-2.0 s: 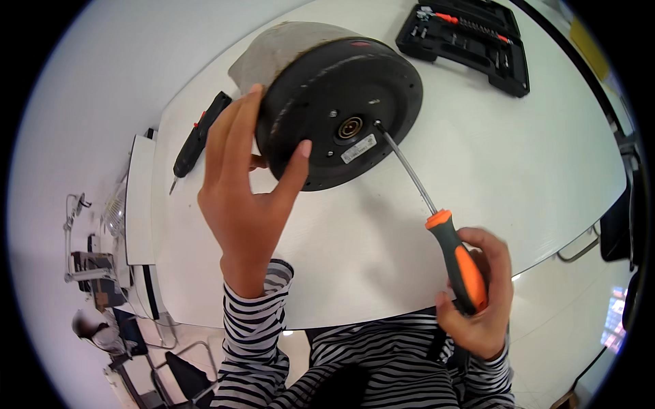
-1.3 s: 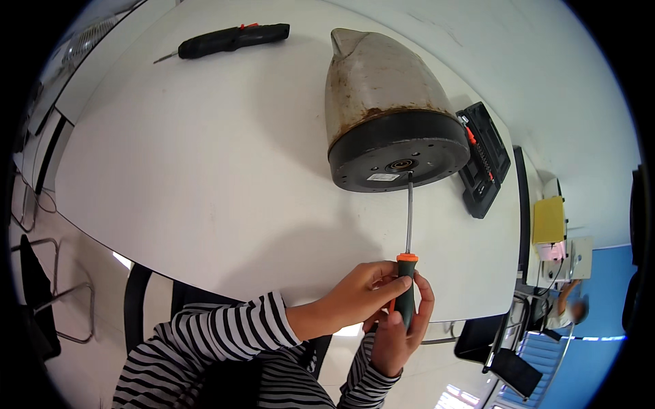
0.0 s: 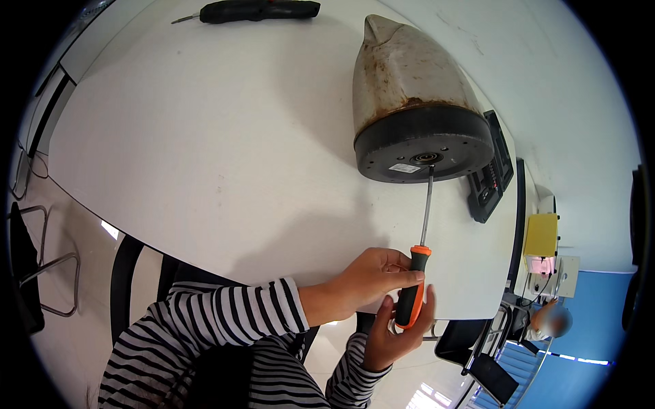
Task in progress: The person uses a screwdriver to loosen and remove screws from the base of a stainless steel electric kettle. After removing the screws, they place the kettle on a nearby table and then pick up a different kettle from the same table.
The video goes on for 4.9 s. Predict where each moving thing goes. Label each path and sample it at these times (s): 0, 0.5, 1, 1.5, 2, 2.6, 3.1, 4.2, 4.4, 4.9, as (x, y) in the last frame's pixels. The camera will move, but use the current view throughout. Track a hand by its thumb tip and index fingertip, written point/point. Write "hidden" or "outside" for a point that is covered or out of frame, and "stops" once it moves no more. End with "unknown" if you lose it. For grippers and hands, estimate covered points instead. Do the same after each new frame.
right hand: (400, 297)/(429, 285) (433, 308)/(404, 285) (429, 306)/(412, 285) (397, 300)/(420, 291) (396, 300)/(424, 286) (424, 312)/(411, 286) (422, 311)/(409, 283) (400, 297)/(427, 285) (423, 306)/(406, 282) (397, 290)/(427, 279)

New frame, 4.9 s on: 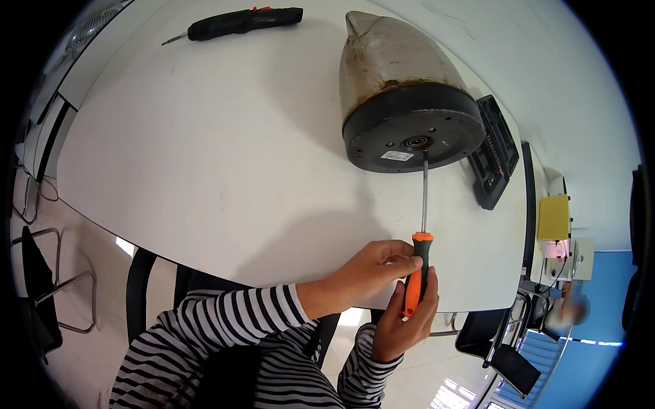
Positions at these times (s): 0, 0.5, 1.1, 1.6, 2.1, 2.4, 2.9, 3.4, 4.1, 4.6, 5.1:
right hand: (405, 284)/(435, 272) (414, 287)/(420, 267) (420, 289)/(407, 269) (394, 286)/(414, 276) (418, 300)/(409, 278) (419, 295)/(411, 274) (415, 294)/(410, 272) (416, 294)/(410, 271) (415, 293)/(406, 271) (435, 292)/(396, 282) (396, 286)/(428, 274)

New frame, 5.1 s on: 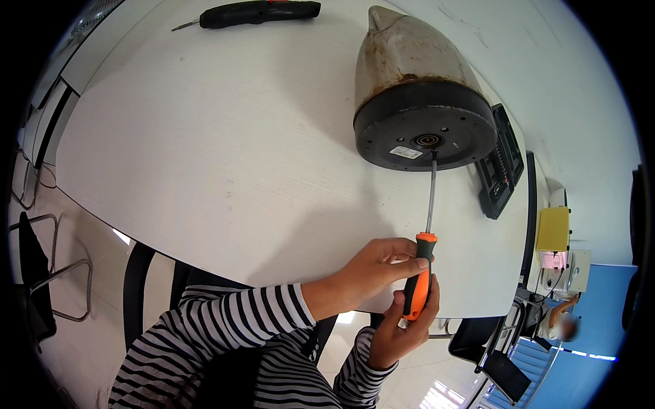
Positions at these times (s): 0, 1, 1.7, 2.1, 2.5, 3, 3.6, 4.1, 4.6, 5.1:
stainless steel electric kettle: (420, 90) (420, 90) (420, 90) (418, 89) (417, 91) (398, 108) stops
orange and dark green screwdriver: (427, 239) (422, 235) (418, 269) (416, 275) (516, 335) hidden hidden hidden hidden (456, 301)
left hand: (426, 263)/(429, 263) (425, 261)/(422, 257) (422, 217)/(451, 144) (429, 108)/(456, 82) (431, 111)/(458, 95) (399, 151)/(436, 126) (396, 170)/(443, 131) (397, 171)/(438, 131) unknown
right hand: (401, 291)/(433, 280) (401, 287)/(418, 276) (411, 316)/(413, 289) (419, 321)/(425, 296) (474, 368)/(485, 324) outside outside outside outside (447, 336)/(454, 305)

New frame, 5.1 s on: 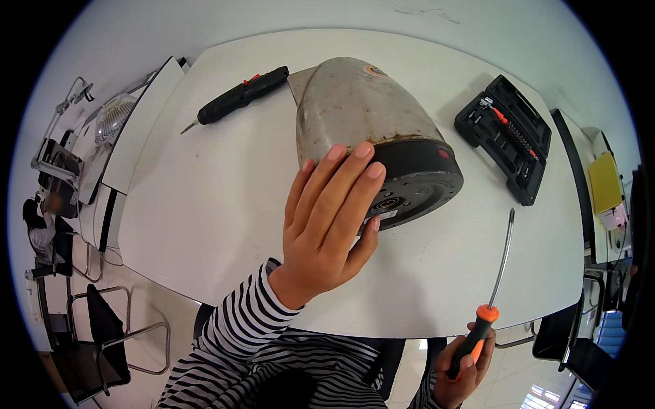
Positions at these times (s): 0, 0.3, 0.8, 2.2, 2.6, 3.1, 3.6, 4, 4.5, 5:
stainless steel electric kettle: (372, 140) (375, 141) (373, 141) (364, 136) (360, 136) (357, 135) stops
orange and dark green screwdriver: (487, 313) (452, 305) (436, 292) (441, 287) (440, 288) (444, 285) (457, 278) (446, 281) (453, 273) (447, 278)
left hand: (365, 211)/(374, 163) (361, 210)/(371, 162) (352, 200)/(377, 163) (368, 195)/(396, 165) (369, 196)/(393, 166) (371, 196)/(392, 165) (371, 199)/(391, 167) (368, 198)/(389, 164) (372, 198)/(397, 165) (364, 195)/(393, 163)
right hand: (478, 352)/(487, 317) (442, 331)/(465, 309) (429, 320)/(450, 297) (437, 317)/(448, 294) (438, 318)/(439, 311) (441, 317)/(463, 298) (456, 307)/(473, 287) (444, 318)/(458, 306) (462, 310)/(466, 286) (447, 315)/(460, 289)

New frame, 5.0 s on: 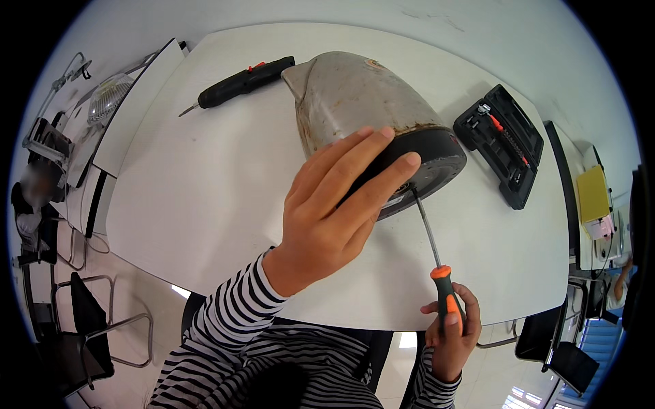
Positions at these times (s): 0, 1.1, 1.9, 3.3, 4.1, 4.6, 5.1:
stainless steel electric kettle: (372, 129) (375, 125) (375, 125) (369, 120) (356, 125) (364, 124) (366, 126)
orange and dark green screwdriver: (441, 272) (443, 274) (435, 275) (419, 276) (425, 284) (422, 286) (411, 281)
left hand: (374, 186)/(407, 157) (391, 192)/(422, 169) (392, 193)/(423, 170) (380, 187)/(413, 160) (355, 184)/(389, 147) (360, 191)/(392, 152) (355, 190)/(390, 153)
right hand: (442, 308)/(453, 283) (439, 306)/(452, 280) (438, 312)/(435, 279) (426, 313)/(415, 282) (420, 325)/(424, 291) (403, 324)/(431, 294) (398, 317)/(425, 293)

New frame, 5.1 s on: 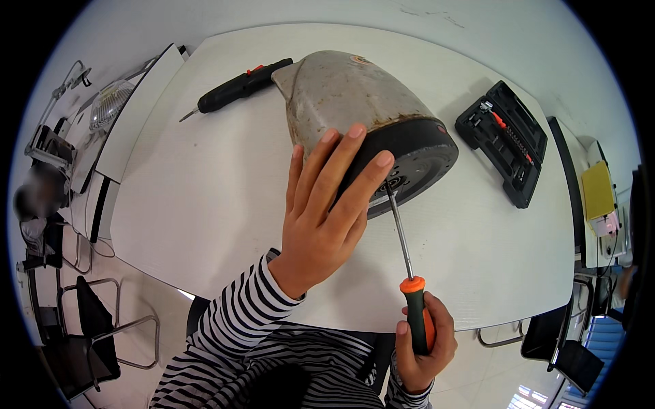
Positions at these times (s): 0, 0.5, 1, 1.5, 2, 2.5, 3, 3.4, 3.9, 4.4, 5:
stainless steel electric kettle: (363, 129) (361, 127) (362, 128) (362, 128) (355, 121) (352, 117) (364, 128) (380, 135) (387, 173) (386, 184) (390, 193)
orange and dark green screwdriver: (412, 284) (416, 287) (417, 284) (419, 282) (440, 286) (514, 216) (489, 155) (502, 185) (476, 235) (464, 238) (446, 260)
left hand: (354, 193)/(387, 156) (356, 193)/(390, 157) (355, 190)/(389, 157) (355, 191)/(388, 157) (367, 198)/(390, 165) (334, 212)/(288, 138) (329, 173)/(333, 171) (343, 200)/(326, 163) (337, 273)/(310, 173) (334, 285)/(311, 183) (325, 280)/(306, 174)
right hand: (400, 320)/(427, 296) (401, 322)/(430, 297) (402, 318)/(431, 293) (407, 316)/(434, 292) (419, 316)/(442, 293) (492, 228)/(490, 223) (477, 162)/(475, 162) (476, 200)/(475, 198) (438, 277)/(449, 241) (425, 284)/(448, 263) (411, 274)/(431, 245)

